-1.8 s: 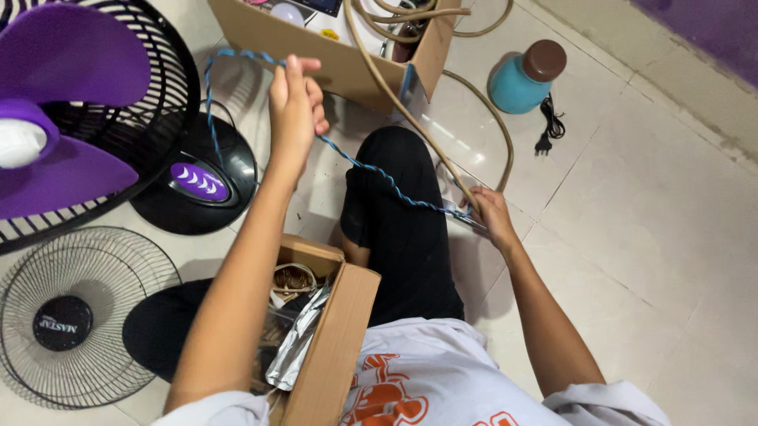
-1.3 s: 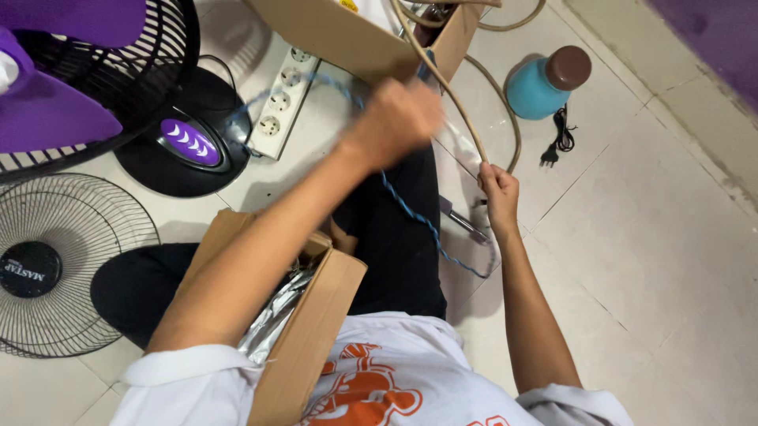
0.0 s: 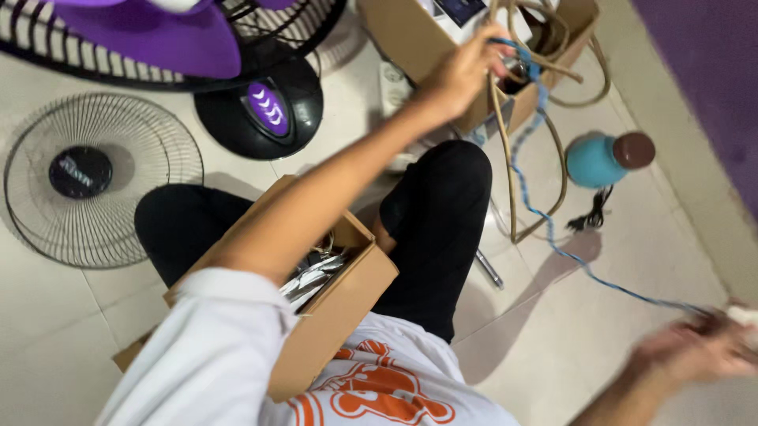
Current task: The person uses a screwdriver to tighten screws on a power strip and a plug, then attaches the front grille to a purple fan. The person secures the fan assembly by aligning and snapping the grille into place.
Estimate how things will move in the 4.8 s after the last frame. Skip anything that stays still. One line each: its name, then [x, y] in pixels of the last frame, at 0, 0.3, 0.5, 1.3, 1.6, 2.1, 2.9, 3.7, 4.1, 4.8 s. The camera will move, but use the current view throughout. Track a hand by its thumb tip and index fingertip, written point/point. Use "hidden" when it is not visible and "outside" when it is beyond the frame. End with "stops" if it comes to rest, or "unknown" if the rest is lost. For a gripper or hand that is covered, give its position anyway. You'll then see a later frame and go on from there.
white plug with blue twisted cord: [744, 322] [615, 282] [551, 262] [249, 169] [252, 182] [258, 185] [273, 191] [297, 186] [291, 184] [296, 192]
black-handled screwdriver: hidden hidden hidden hidden hidden [328, 202] [351, 213] [388, 199] [380, 203] [392, 207]
left hand: [490, 58]/[507, 41] [467, 103]/[502, 88] [391, 108]/[433, 84] [239, 172]/[260, 150] [244, 198]/[208, 148] [242, 212]/[202, 144] [245, 233]/[202, 146] [242, 235]/[173, 140] [232, 239]/[168, 134] [255, 248]/[197, 189]

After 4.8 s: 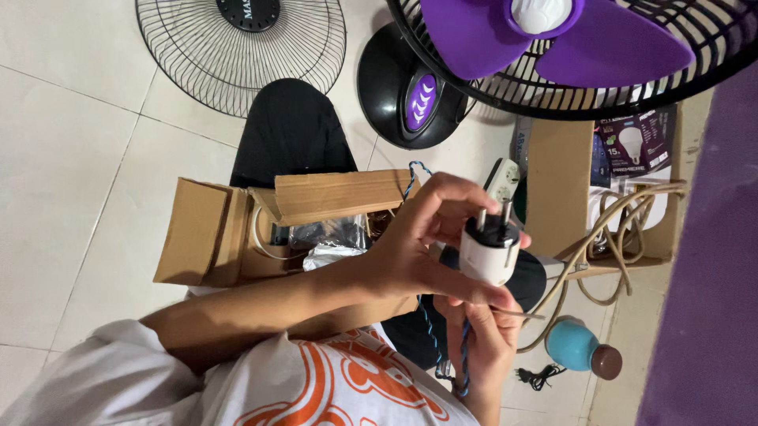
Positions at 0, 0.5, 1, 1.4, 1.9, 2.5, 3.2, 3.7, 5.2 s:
white plug with blue twisted cord: [489, 251] [468, 248] [474, 264] [469, 318] [452, 335] [553, 268] [542, 271] [480, 264] hidden
black-handled screwdriver: [512, 312] [499, 322] [526, 262] [531, 341] [520, 351] [583, 344] [565, 344] hidden hidden
left hand: [496, 306]/[486, 212] [492, 287]/[449, 223] [463, 267]/[477, 236] [476, 332]/[478, 303] [462, 354]/[478, 321] [570, 328]/[652, 236] [619, 319]/[614, 245] [522, 271]/[520, 272] [444, 363]/[430, 348]
right hand: [477, 300]/[467, 288] [461, 303]/[443, 304] [499, 279]/[485, 300] [491, 344]/[504, 381] [478, 362]/[486, 386] [550, 310]/[532, 309] [530, 308]/[512, 307] [454, 284]/[448, 295] [489, 399]/[482, 396]

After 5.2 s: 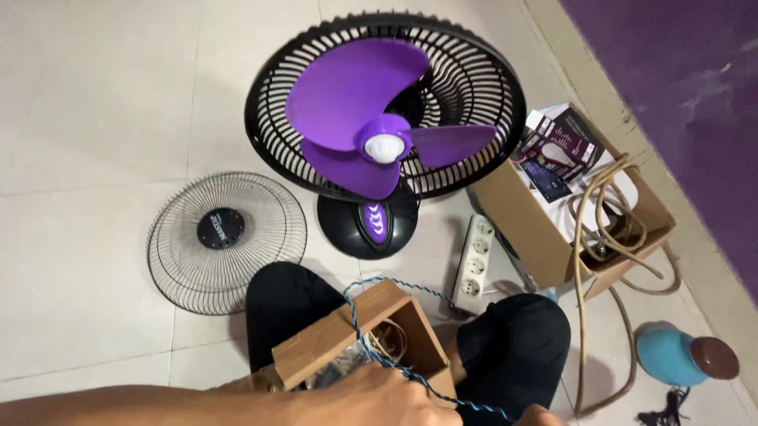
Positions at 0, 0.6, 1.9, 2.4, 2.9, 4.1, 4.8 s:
white plug with blue twisted cord: hidden [430, 420] [453, 294] [432, 300] [411, 279] [371, 282] [401, 376]
left hand: outside/[423, 422] [425, 414]/[428, 396] [432, 321]/[444, 261] [394, 265]/[446, 271] [382, 263]/[412, 250] [339, 275]/[360, 266] [347, 381]/[386, 326]
right hand: outside outside [489, 345]/[488, 355] [452, 364]/[447, 354] [479, 318]/[458, 320] [418, 303]/[422, 301] [497, 351]/[486, 373]

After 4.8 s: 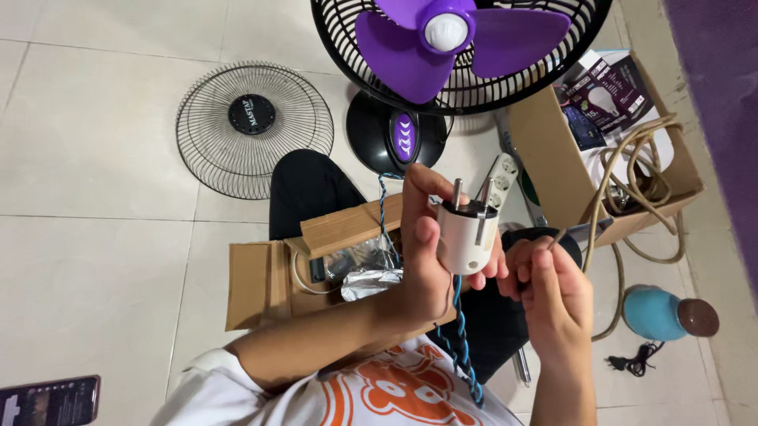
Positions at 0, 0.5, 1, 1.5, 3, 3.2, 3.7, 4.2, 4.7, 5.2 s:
white plug with blue twisted cord: [467, 237] [473, 259] [476, 236] [456, 212] [432, 208] [433, 208] [439, 206] stops
black-handled screwdriver: [552, 245] [546, 288] [531, 266] [529, 238] [514, 269] [516, 273] [518, 234] [513, 213] [525, 230] [521, 229]
left hand: [420, 224]/[451, 196] [461, 261]/[452, 216] [490, 262]/[457, 209] [456, 208]/[439, 187] [440, 207]/[417, 190] [440, 207]/[416, 190] [447, 201]/[423, 187] [443, 189]/[422, 182] [450, 194]/[426, 185] [448, 194]/[424, 186]
right hand: [544, 251]/[524, 272] [532, 282]/[516, 305] [509, 257]/[517, 269] [539, 241]/[512, 234] [498, 277]/[555, 268] [500, 279]/[553, 272] [517, 230]/[592, 210] [557, 215]/[557, 184] [543, 230]/[607, 221] [573, 236]/[579, 213]

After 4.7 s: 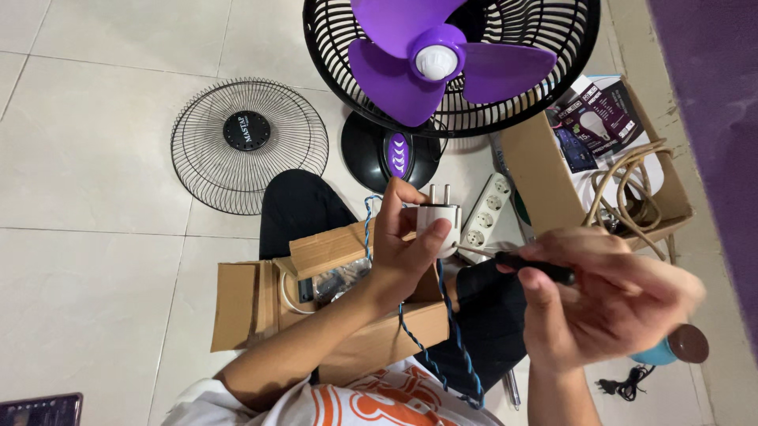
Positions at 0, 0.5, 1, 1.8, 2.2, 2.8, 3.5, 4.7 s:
white plug with blue twisted cord: [439, 230] [439, 230] [439, 230] [439, 229] [448, 227] [459, 217] [463, 159] [457, 95]
black-handled screwdriver: [519, 263] [515, 261] [514, 264] [515, 261] [526, 275] [547, 259] [545, 188] [518, 99]
left hand: [446, 221]/[424, 210] [445, 220]/[422, 211] [445, 221]/[423, 213] [442, 221]/[422, 212] [455, 217]/[435, 204] [464, 208]/[443, 197] [469, 152]/[450, 141] [463, 88]/[444, 79]
right hand: [536, 264]/[597, 259] [565, 271]/[571, 250] [544, 274]/[583, 271] [557, 274]/[567, 261] [554, 284]/[573, 279] [567, 265]/[594, 259] [559, 196]/[597, 194] [537, 110]/[556, 97]

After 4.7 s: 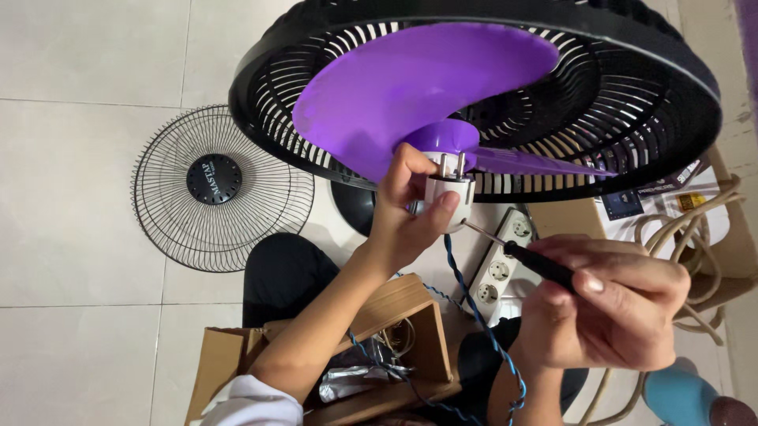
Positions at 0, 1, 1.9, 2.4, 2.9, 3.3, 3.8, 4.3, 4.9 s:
black-handled screwdriver: [527, 258] [530, 260] [528, 262] [515, 276] [500, 245] [515, 241] [520, 246] stops
left hand: [456, 193]/[431, 180] [448, 200]/[423, 182] [448, 200]/[424, 183] [448, 199]/[425, 183] [446, 196]/[422, 182] [442, 189]/[422, 176] stops
right hand: [556, 283]/[585, 268] [572, 289]/[600, 278] [575, 301]/[598, 278] [574, 289]/[592, 279] [732, 348]/[626, 292] [596, 284]/[597, 276] [563, 286]/[584, 257] [559, 274]/[583, 260] [563, 287]/[583, 267]

